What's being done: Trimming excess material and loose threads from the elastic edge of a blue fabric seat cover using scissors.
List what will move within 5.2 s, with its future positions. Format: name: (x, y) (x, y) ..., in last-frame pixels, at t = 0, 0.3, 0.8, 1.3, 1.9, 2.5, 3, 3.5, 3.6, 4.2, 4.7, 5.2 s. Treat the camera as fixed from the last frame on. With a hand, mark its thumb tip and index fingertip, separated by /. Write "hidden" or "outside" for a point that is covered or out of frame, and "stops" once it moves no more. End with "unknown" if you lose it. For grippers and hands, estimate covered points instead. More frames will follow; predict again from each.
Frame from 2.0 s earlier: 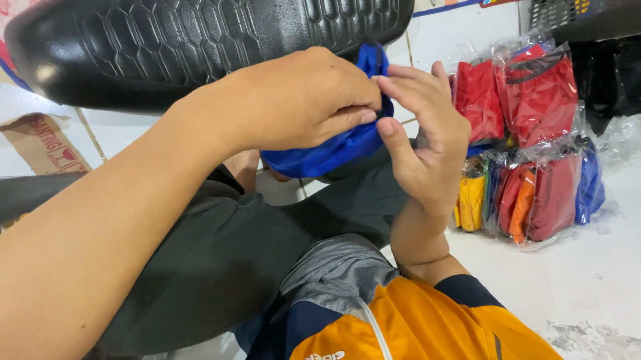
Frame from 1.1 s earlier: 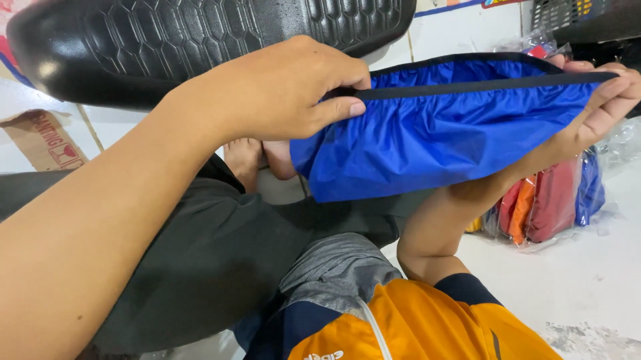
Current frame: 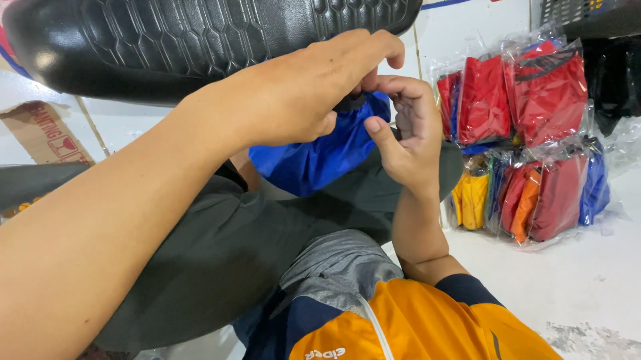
blue fabric seat cover: (320, 155) (310, 156) (324, 149) (326, 138) (320, 144) (321, 140) (318, 148) (318, 137) (319, 139) (326, 148) (326, 136) (308, 138)
black-handled scissors: hidden hidden hidden hidden hidden (417, 125) (394, 114) (391, 113) (420, 93) (398, 112) (388, 107) (411, 88)
left hand: (314, 113)/(398, 63) (316, 106)/(395, 57) (339, 102)/(378, 73) (367, 96)/(374, 66) (373, 101)/(373, 71) (370, 90)/(359, 69) (365, 90)/(361, 77) (351, 78)/(350, 73) (359, 94)/(352, 90) (362, 85)/(358, 69) (356, 71)/(356, 60) (361, 68)/(350, 73)
right hand: (367, 121)/(385, 86) (365, 118)/(374, 89) (413, 69)/(421, 55) (361, 74)/(361, 66) (391, 84)/(389, 77) (396, 141)/(427, 115) (384, 147)/(411, 117) (388, 146)/(403, 116) (405, 125)/(411, 107) (393, 147)/(416, 118) (384, 144)/(401, 115) (402, 120)/(403, 104)

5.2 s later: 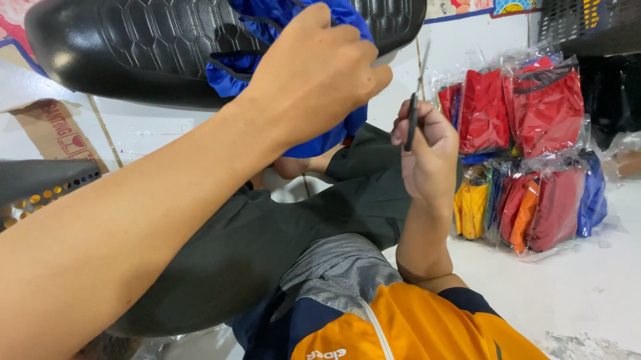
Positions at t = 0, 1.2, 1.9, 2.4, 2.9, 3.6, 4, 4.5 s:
blue fabric seat cover: (316, 140) (345, 130) (344, 137) (341, 137) (331, 142) (323, 138) stops
black-handled scissors: (417, 95) (403, 110) (405, 109) (405, 110) (408, 110) (403, 110) stops
left hand: (369, 73)/(358, 78) (369, 76)/(370, 62) (369, 76)/(370, 63) (370, 84)/(369, 67) (366, 91)/(362, 76) (353, 87)/(355, 77) (356, 86)/(356, 74) (353, 84)/(351, 71)
right hand: (407, 125)/(408, 110) (393, 143)/(420, 118) (398, 138)/(428, 117) (401, 136)/(430, 119) (407, 127)/(437, 121) (407, 134)/(429, 117) (402, 134)/(429, 118) (398, 129)/(427, 119)

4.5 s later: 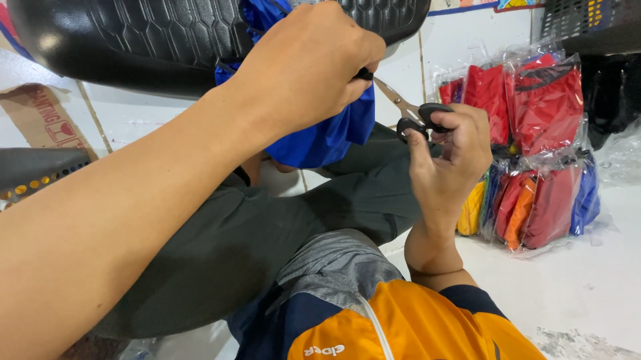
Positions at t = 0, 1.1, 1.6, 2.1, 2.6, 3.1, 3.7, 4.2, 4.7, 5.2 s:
blue fabric seat cover: (325, 135) (335, 138) (332, 135) (330, 136) (329, 136) (326, 136) (341, 143) (304, 150) (291, 159) (293, 157)
black-handled scissors: (406, 107) (409, 109) (406, 109) (404, 110) (401, 111) (402, 106) (415, 112) (407, 116) (403, 120) (401, 118)
left hand: (360, 80)/(359, 66) (372, 82)/(372, 70) (368, 82)/(369, 70) (365, 81)/(366, 66) (356, 74)/(358, 61) (358, 81)/(361, 64) (379, 93)/(379, 70) (358, 103)/(367, 91) (334, 119)/(356, 100) (341, 118)/(348, 101)
right hand: (404, 127)/(434, 118) (405, 136)/(431, 118) (403, 134)/(429, 118) (400, 134)/(428, 122) (399, 132)/(428, 125) (403, 131)/(426, 119) (410, 138)/(436, 115) (409, 139)/(435, 118) (418, 135)/(445, 114) (414, 141)/(438, 114)

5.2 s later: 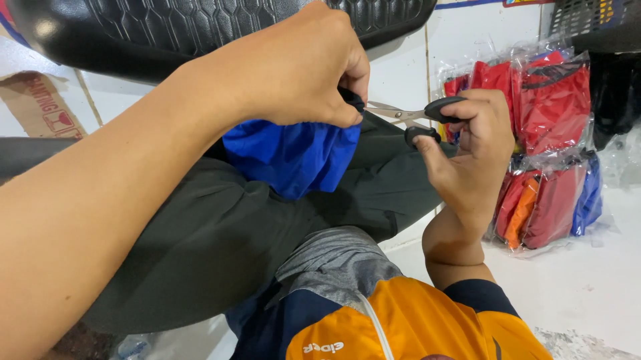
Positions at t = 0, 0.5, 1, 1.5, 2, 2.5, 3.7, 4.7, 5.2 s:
blue fabric seat cover: (295, 152) (304, 154) (313, 155) (312, 155) (302, 155) (296, 153) (289, 149) stops
black-handled scissors: (406, 115) (408, 112) (431, 107) (422, 116) (411, 114) (412, 112) (412, 108) (421, 103) (407, 107)
left hand: (345, 113)/(353, 95) (358, 109)/(361, 90) (369, 113)/(376, 94) (373, 112)/(375, 90) (355, 112)/(363, 86) (351, 113)/(358, 88) (340, 115)/(346, 89) (342, 115)/(348, 88) (344, 116)/(351, 88)
right hand: (419, 138)/(444, 111) (412, 138)/(440, 112) (426, 137)/(457, 111) (419, 142)/(450, 115) (415, 142)/(448, 111) (424, 137)/(452, 104) (425, 124)/(448, 104) (427, 129)/(453, 100) (419, 133)/(441, 99)

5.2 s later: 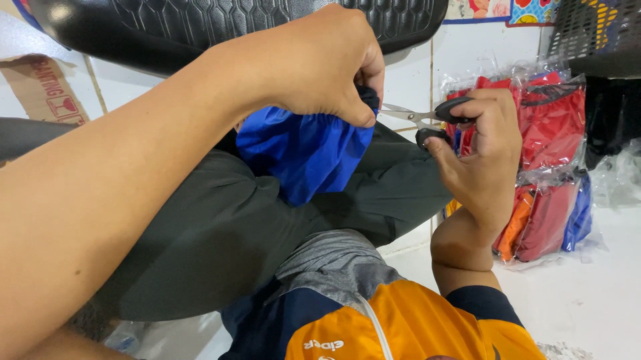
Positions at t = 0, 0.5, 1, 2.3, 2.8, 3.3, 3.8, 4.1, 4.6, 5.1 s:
blue fabric seat cover: (304, 148) (299, 150) (295, 146) (293, 144) (294, 143) (294, 146) (290, 146) (289, 146) (296, 139) (326, 115)
black-handled scissors: (419, 117) (414, 117) (414, 116) (423, 112) (405, 113) (402, 113) (399, 112) (402, 113) (433, 108) hidden
left hand: (360, 121)/(369, 94) (355, 121)/(364, 96) (350, 125)/(362, 97) (345, 120)/(355, 97) (347, 126)/(362, 100) (345, 129)/(361, 103) (338, 132)/(352, 107) (335, 132)/(351, 113) (350, 119)/(360, 100) (407, 21)/(392, 51)
right hand: (428, 143)/(453, 111) (428, 139)/(453, 113) (425, 132)/(450, 112) (429, 138)/(453, 110) (414, 139)/(434, 110) (418, 135)/(434, 107) (413, 130)/(431, 108) (411, 128)/(432, 109) (426, 121)/(443, 105) (376, 118)/(381, 116)

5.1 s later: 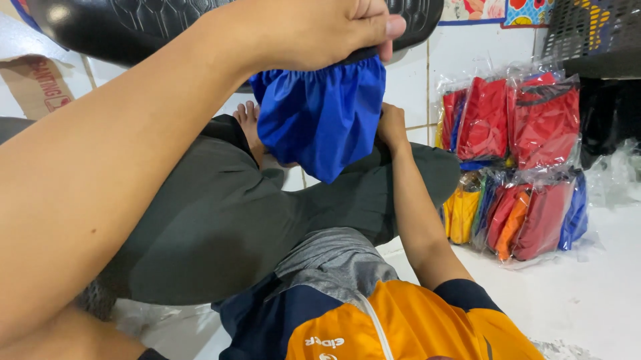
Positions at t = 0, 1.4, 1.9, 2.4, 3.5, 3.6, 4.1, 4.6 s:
blue fabric seat cover: (320, 115) (327, 110) (382, 83) (341, 43) (384, 68) (384, 67) (477, 80) (459, 89)
left hand: (398, 22)/(384, 51) (408, 48)/(399, 68) unknown
right hand: (373, 119)/(378, 118) (346, 116)/(403, 113) (435, 98)/(446, 89) (503, 75)/(531, 67) (500, 96)/(514, 90) (501, 91)/(516, 86) (519, 104)/(539, 129) (509, 110)/(529, 134)

